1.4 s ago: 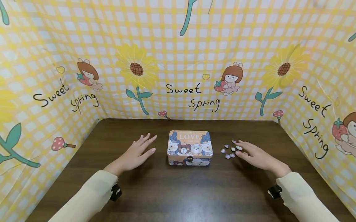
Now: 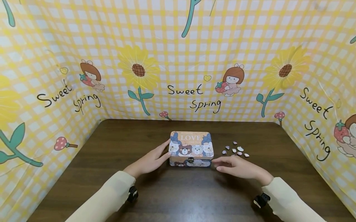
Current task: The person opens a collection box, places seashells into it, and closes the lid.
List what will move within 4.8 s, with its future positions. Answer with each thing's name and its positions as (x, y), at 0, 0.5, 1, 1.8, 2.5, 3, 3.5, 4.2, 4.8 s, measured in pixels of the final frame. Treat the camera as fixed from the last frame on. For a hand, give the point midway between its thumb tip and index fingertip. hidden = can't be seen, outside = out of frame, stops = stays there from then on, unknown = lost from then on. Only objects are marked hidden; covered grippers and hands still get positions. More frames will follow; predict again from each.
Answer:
right hand: (206, 164) (197, 165) (188, 167) (187, 165) (185, 165) (179, 166) (180, 164) (180, 159) (180, 155)

